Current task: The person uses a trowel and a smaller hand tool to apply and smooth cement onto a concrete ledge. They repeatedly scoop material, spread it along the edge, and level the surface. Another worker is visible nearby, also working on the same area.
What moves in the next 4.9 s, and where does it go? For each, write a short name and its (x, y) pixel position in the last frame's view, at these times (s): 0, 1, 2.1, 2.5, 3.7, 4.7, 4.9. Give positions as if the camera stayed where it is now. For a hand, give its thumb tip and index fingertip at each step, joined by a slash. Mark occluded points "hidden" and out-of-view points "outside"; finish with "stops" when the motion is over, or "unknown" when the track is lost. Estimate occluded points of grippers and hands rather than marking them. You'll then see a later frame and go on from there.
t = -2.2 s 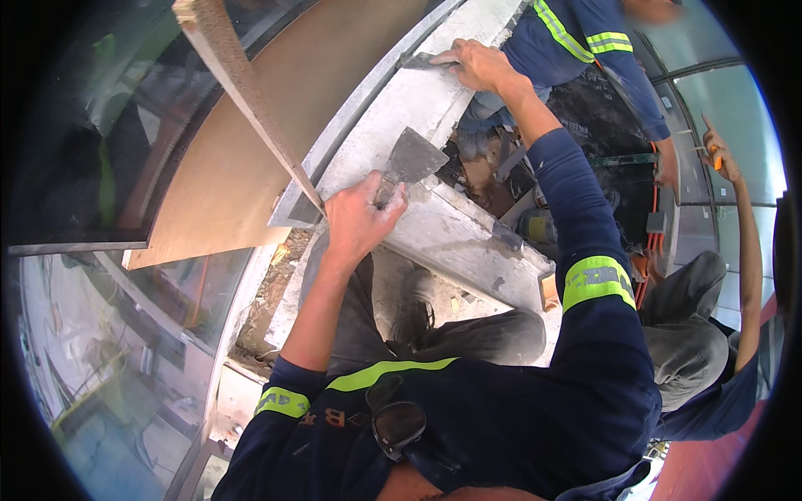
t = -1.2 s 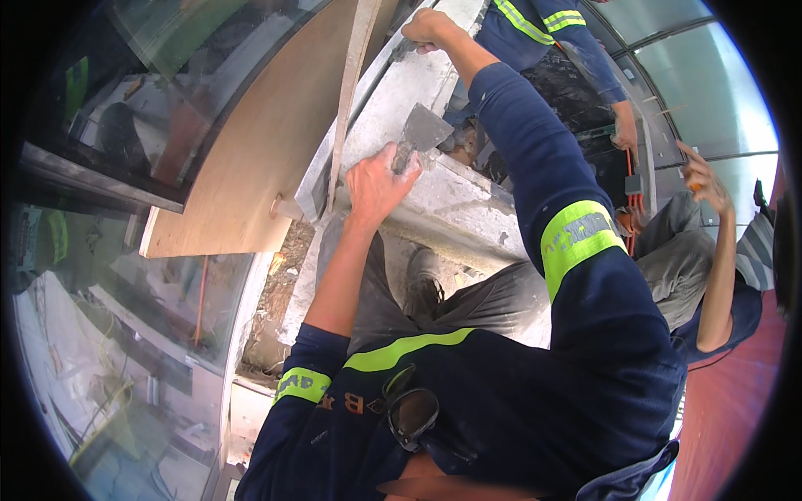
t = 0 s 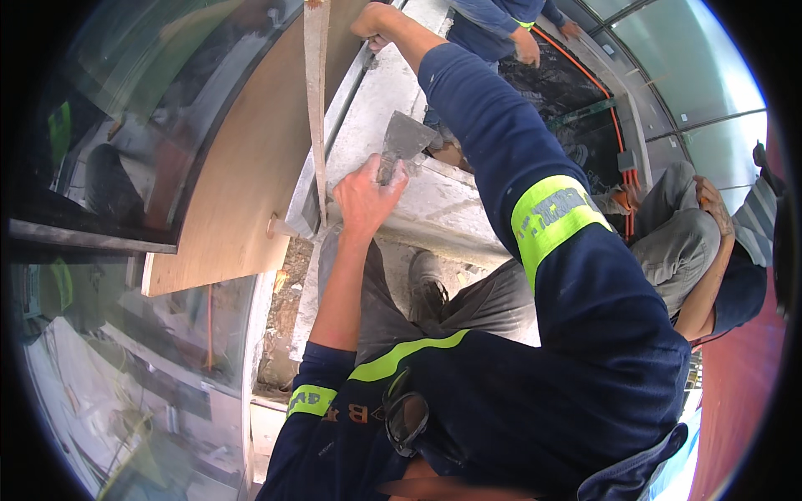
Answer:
wide putty knife with dark handle: (400, 148) (397, 148) (396, 151) (396, 151) (397, 148) (374, 132) (419, 116)
putty knife with light wooden handle: (372, 50) (383, 51) (375, 40) (386, 33) hidden (470, 137) (497, 170)
left hand: (403, 167)/(380, 168) (399, 168)/(379, 171) (399, 169)/(377, 174) (399, 169)/(378, 173) (401, 168)/(379, 170) (381, 146)/(362, 159) (421, 132)/(400, 147)
right hand: (362, 30)/(367, 37) (387, 32)/(390, 40) (368, 26)/(372, 32) (388, 23)/(394, 34) (359, 52)/(368, 57) (463, 147)/(474, 141) (486, 182)/(494, 181)

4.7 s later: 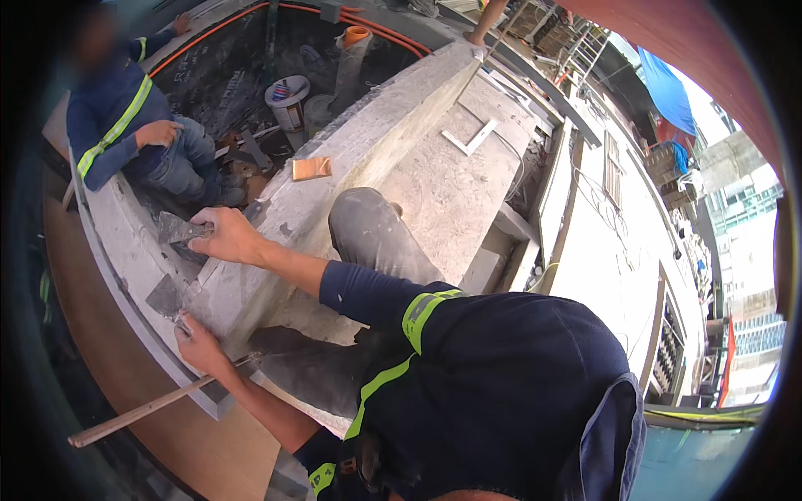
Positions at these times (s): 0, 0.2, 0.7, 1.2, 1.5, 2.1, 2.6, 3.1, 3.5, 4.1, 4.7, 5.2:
wide putty knife with dark handle: (173, 308) (166, 266) (169, 263) (174, 263) (176, 264) (261, 272) (260, 263) (258, 263) (258, 263) (258, 264) (250, 275) (234, 289)
putty knife with light wooden handle: (188, 230) (227, 207) (226, 208) (234, 204) (241, 204) (266, 241) (269, 251) (262, 253) (270, 255) (273, 263) (247, 237) (268, 219)
left hand: (184, 309)/(195, 323) (178, 272)/(190, 288) (183, 263)/(189, 276) (188, 268)/(195, 282) (189, 268)/(198, 283) (278, 272)/(286, 274) (277, 265)/(281, 266) (275, 268)/(278, 270) (277, 267)/(279, 267) (282, 272)/(274, 269) (262, 283)/(266, 286) (243, 301)/(226, 307)
right hand: (192, 245)/(196, 222) (233, 226)/(240, 210) (235, 221)/(244, 218) (246, 218)/(250, 217) (252, 216)/(251, 211) (289, 242)/(264, 229) (293, 263)/(266, 251) (284, 265)/(261, 253) (290, 265)/(273, 252) (292, 279)/(279, 264) (266, 257)/(251, 230) (283, 237)/(274, 218)

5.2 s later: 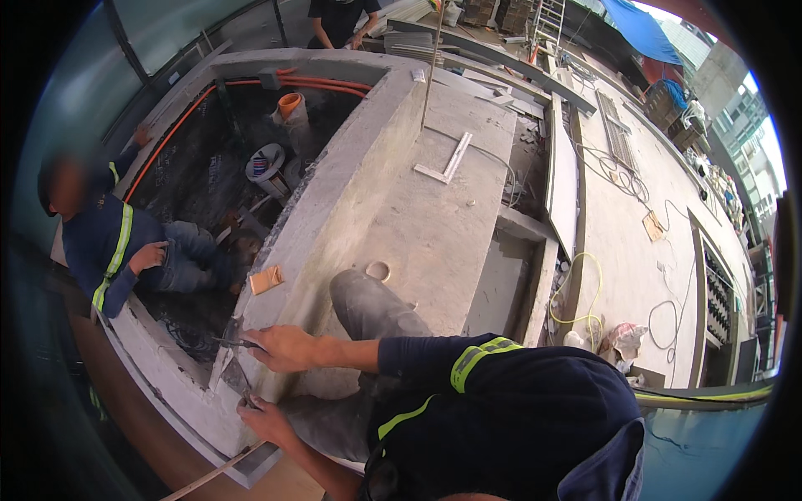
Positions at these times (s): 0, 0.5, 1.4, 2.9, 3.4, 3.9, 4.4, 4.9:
wide putty knife with dark handle: (242, 387) (245, 380) (249, 369) (255, 392) (252, 374) (257, 375) (261, 371) (254, 369)
putty knife with light wooden handle: (241, 339) (257, 325) (250, 371) (261, 373) (275, 355) (256, 376) (256, 374) (269, 370)
left hand: (250, 397)/(240, 402) (247, 387)/(254, 381) (266, 373)/(271, 371) (263, 388)/(266, 380) (264, 376)/(271, 371) (275, 369)/(274, 365) stops
right hand: (257, 352)/(246, 336) (276, 338)/(273, 319) (275, 369)/(255, 366) (277, 377)/(276, 370) (265, 352)/(272, 361) (252, 375)/(255, 381) (249, 371)/(254, 377) (249, 366)/(253, 371)

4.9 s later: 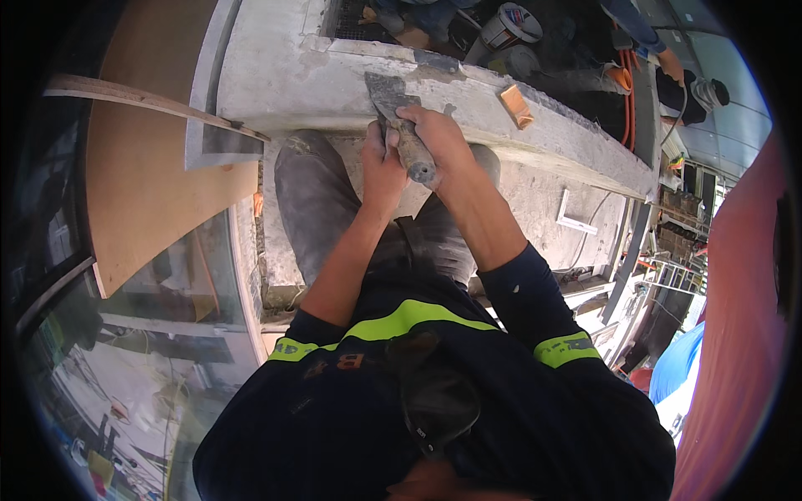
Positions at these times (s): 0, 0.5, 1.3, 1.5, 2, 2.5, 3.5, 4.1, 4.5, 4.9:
wide putty knife with dark handle: (383, 100) (374, 111) (375, 109) (375, 106) (375, 105) (376, 108) (451, 109) (484, 124) (483, 127) (471, 132)
putty knife with light wooden handle: (405, 128) (452, 111) (393, 116) (400, 112) (402, 122) (404, 105) (586, 167) (495, 159) (488, 161) (476, 153)
left hand: (395, 127)/(400, 125) (372, 135)/(358, 128) (396, 139)/(389, 133) (405, 135)/(389, 127) (409, 135)/(395, 129) (389, 130)/(390, 132) (441, 124)/(438, 123) (473, 141)/(481, 150) (474, 145)/(482, 152) (466, 148)/(471, 156)
right hand: (398, 97)/(391, 104) (454, 95)/(443, 102) (392, 110)/(384, 121) (405, 109)/(394, 117) (402, 104)/(392, 112) (406, 86)/(398, 93) (582, 159)/(578, 160) (497, 140)/(486, 148) (491, 138)/(479, 150) (484, 132)/(467, 147)

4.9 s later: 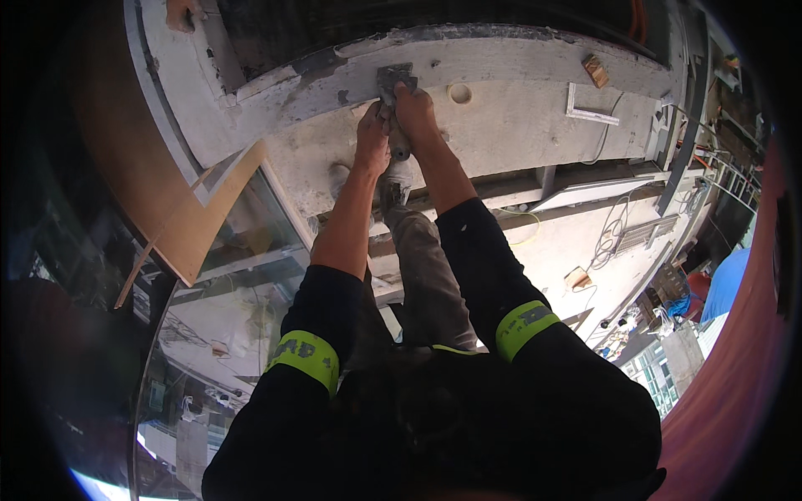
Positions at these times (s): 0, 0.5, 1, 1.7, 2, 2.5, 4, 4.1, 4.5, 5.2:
wide putty knife with dark handle: (388, 88) (390, 87) (385, 89) (319, 64) (263, 8) (541, 13) (531, 47) (532, 48) (530, 45) (537, 50)
putty knife with light wooden handle: (397, 106) (400, 116) (395, 109) (463, 169) (496, 209) (545, 189) (548, 67) (543, 70) (548, 64) (538, 73)
left hand: (387, 105)/(393, 110) (386, 102)/(395, 105) (385, 106)/(394, 108) (317, 72)/(324, 86) (268, 36)/(274, 41) (536, 16)/(516, 23) (533, 58)/(508, 57) (533, 58)/(507, 58) (529, 56)/(506, 56) (538, 57)/(518, 61)
right hand: (398, 86)/(389, 102) (406, 93)/(393, 109) (407, 89)/(391, 103) (457, 160)/(454, 163) (488, 205)/(482, 206) (551, 175)/(529, 183) (560, 70)/(549, 62) (556, 70)/(545, 62) (559, 67)/(546, 60) (554, 68)/(538, 64)

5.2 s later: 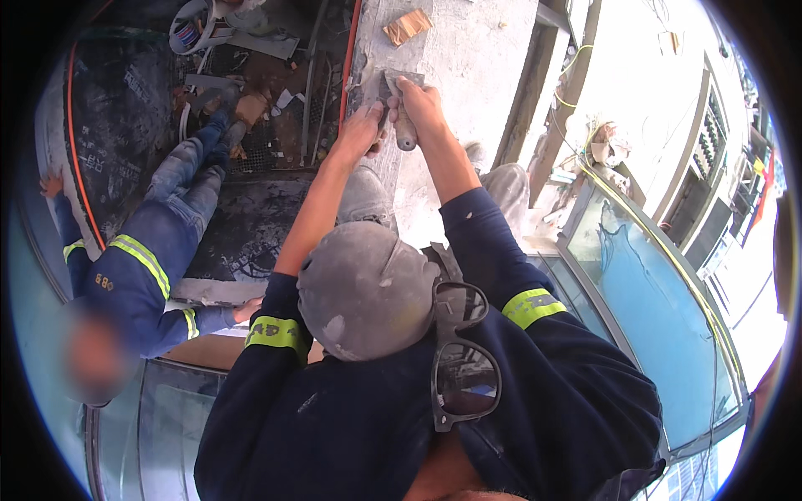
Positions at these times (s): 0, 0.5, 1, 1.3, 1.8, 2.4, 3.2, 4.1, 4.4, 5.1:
wide putty knife with dark handle: (373, 98) (365, 117) (367, 115) (370, 112) (388, 112) (386, 120) (372, 129) (369, 116) (366, 115) (365, 110)
putty knife with light wooden handle: (401, 100) (392, 126) (392, 122) (395, 121) (408, 121) (419, 123) (395, 134) (387, 107) (388, 120) (384, 107)
left hand: (381, 102)/(384, 124) (379, 132)/(370, 143) (379, 125)/(370, 137) (376, 126)/(370, 136) (373, 113)/(386, 140) (378, 107)/(391, 133) (382, 121)/(383, 139) (376, 122)/(378, 141) (377, 122)/(376, 136) (381, 117)/(376, 134)
right hand: (398, 79)/(392, 94) (389, 104)/(384, 118) (392, 97)/(382, 113) (396, 104)/(388, 116) (410, 94)/(398, 107) (414, 102)/(403, 116) (396, 117)/(385, 130) (392, 90)/(380, 113) (393, 103)/(378, 119) (395, 90)/(381, 106)

